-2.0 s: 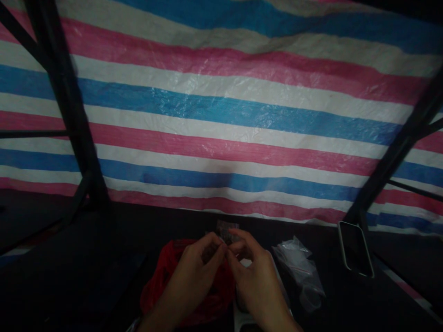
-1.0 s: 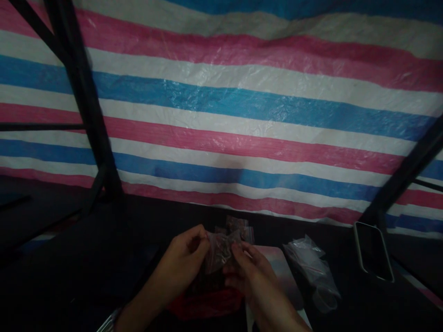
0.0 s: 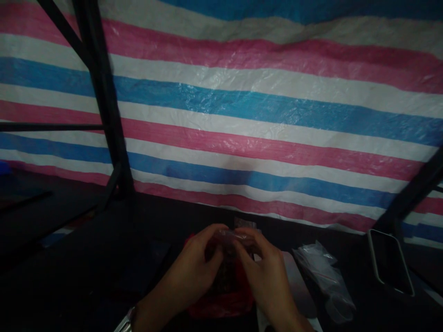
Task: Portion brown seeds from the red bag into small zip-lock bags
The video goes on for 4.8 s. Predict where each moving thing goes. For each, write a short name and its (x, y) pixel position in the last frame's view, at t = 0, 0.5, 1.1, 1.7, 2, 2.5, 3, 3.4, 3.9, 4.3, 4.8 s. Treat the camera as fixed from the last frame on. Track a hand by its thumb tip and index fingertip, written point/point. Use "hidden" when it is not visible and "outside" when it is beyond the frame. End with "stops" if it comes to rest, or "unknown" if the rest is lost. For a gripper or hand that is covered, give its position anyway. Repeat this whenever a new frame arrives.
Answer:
red plastic bag of brown seeds: (220, 281) (220, 281) (220, 281) (220, 281) (221, 277) (221, 269) (219, 274) (217, 273) (217, 275) (225, 269) (225, 269)
small clear zip-lock bag: (229, 238) (228, 241) (228, 246) (226, 242) (231, 242) (230, 228) (227, 227) (231, 229) (230, 234) (239, 236) (318, 250)
left hand: (223, 244)/(233, 230) (222, 240)/(231, 230) (221, 252)/(231, 230) (220, 246)/(230, 237) (224, 244)/(232, 242) (222, 231)/(226, 223) (222, 230)/(223, 222) (231, 237)/(235, 236) (234, 243)/(236, 242) (243, 244)/(242, 237) (226, 226)/(223, 219)
right hand: (233, 239)/(230, 231) (238, 237)/(238, 228) (237, 236)/(239, 228) (237, 247)/(239, 230) (254, 268)/(241, 254) (253, 244)/(242, 241) (249, 250)/(233, 240) (249, 245)/(237, 235) (247, 248)/(234, 238) (250, 238)/(245, 229) (326, 242)/(324, 243)

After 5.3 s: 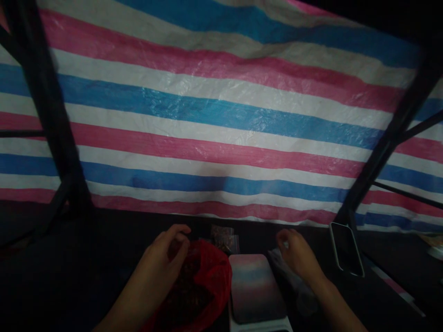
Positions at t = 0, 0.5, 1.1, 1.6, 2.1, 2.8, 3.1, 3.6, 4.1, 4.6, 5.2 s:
red plastic bag of brown seeds: (190, 290) (190, 290) (190, 290) (190, 290) (190, 290) (170, 297) (168, 298) (175, 296) (178, 297) (184, 292) (179, 291)
small clear zip-lock bag: (232, 244) (226, 237) (215, 253) (208, 252) (194, 240) (188, 256) (183, 253) (183, 258) (187, 256) (182, 257) (182, 248)
left hand: (188, 238)/(191, 232) (197, 238)/(200, 235) (219, 246)/(211, 265) (216, 262)/(211, 275) (193, 236)/(192, 255) (152, 278)/(171, 268) (156, 275)/(177, 253) (164, 271)/(182, 250) (176, 262)/(186, 253) (175, 258)/(179, 263) (178, 247)/(181, 252)
right hand: (276, 240)/(270, 242) (229, 229)/(230, 239) (215, 261)/(214, 265) (218, 259)/(215, 263) (213, 238)/(212, 242) (187, 266)/(198, 247) (183, 262)/(189, 247) (187, 260)/(196, 247) (190, 258)/(198, 239) (226, 279)/(210, 256) (219, 263)/(200, 266)

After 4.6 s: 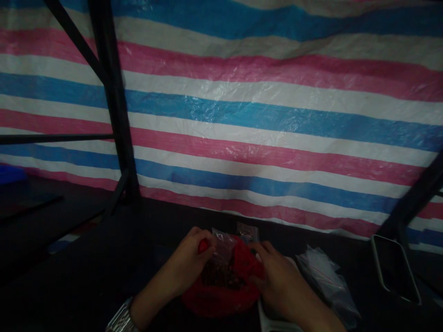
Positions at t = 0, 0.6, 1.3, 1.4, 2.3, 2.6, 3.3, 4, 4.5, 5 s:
red plastic bag of brown seeds: (221, 277) (218, 275) (225, 272) (228, 270) (216, 272) (215, 263) (220, 256) (222, 259) stops
small clear zip-lock bag: (223, 245) (222, 237) (227, 221) (251, 233) hidden hidden hidden hidden hidden hidden
small clear zip-lock bag: (248, 231) (248, 231) (248, 231) (248, 231) (248, 231) (248, 231) (245, 230) (252, 216) (245, 235) (236, 232)
left hand: (212, 246)/(216, 251) (215, 236)/(217, 242) (218, 226)/(218, 224) (239, 237)/(240, 233) (201, 263)/(210, 265) (192, 261)/(201, 244) (229, 263)/(240, 252) (243, 240)/(250, 243) (248, 226)/(244, 238) (229, 225)/(230, 226)
right hand: (257, 273)/(241, 249) (251, 257)/(234, 257) (254, 242)/(247, 227) (255, 236)/(251, 224) (264, 258)/(247, 255) (266, 260)/(247, 255) (242, 238)/(244, 231) (253, 211)/(257, 200) (242, 235)/(250, 214) (244, 223)/(241, 230)

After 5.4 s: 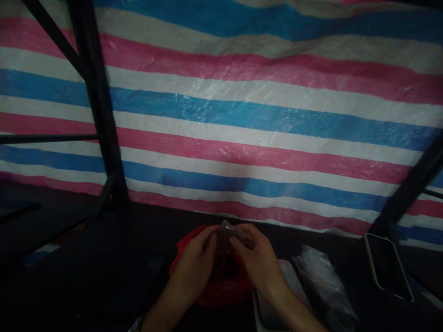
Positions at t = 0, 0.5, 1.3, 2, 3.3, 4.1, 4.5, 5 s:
small clear zip-lock bag: (228, 234) (227, 237) (230, 237) (223, 244) hidden hidden hidden hidden
small clear zip-lock bag: (231, 242) (231, 242) (231, 242) (231, 242) (231, 242) (248, 233) (264, 232) (253, 247)
left hand: (218, 232)/(225, 229) (224, 232)/(233, 230) (222, 232)/(231, 226) (219, 233)/(219, 227) (222, 221)/(216, 224) (224, 225)/(225, 228) (245, 235)/(245, 239) (254, 242)/(251, 254)
right hand: (228, 237)/(230, 230) (229, 232)/(224, 225) (229, 242)/(219, 235) (234, 237)/(230, 227) unknown

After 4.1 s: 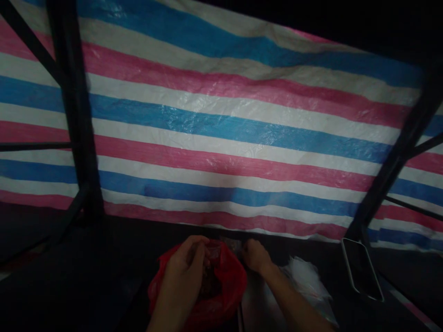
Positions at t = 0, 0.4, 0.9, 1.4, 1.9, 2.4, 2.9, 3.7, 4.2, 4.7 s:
small clear zip-lock bag: (234, 245) (247, 245) (249, 265) (251, 263) (252, 266) (244, 266) (231, 254) (213, 251) (210, 253) (218, 259)
left hand: (208, 240)/(210, 242) (229, 249)/(229, 253) (238, 256)/(235, 270) (235, 254)/(234, 271) (235, 257)/(229, 277) (224, 260)/(219, 278) (212, 250)/(209, 257) (203, 242)/(207, 240) (203, 245)/(207, 244) (207, 246)/(211, 243)
right hand: (235, 247)/(238, 240) (239, 235)/(247, 236) (224, 280)/(231, 259) (229, 283)/(236, 260) (229, 265)/(236, 253) (237, 264)/(241, 256) (231, 248)/(230, 244) (212, 268)/(213, 237) (216, 268)/(204, 258) (220, 269)/(203, 255)

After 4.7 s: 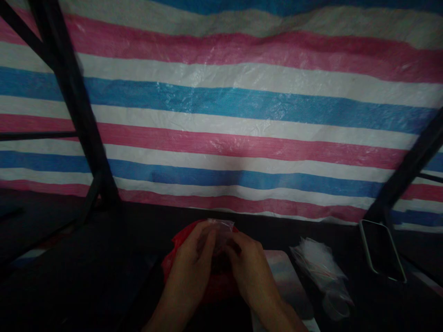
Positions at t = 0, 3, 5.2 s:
red plastic bag of brown seeds: (208, 266) (207, 256) (206, 248)
right hand: (228, 248)/(210, 234) (241, 255)/(227, 239) unknown

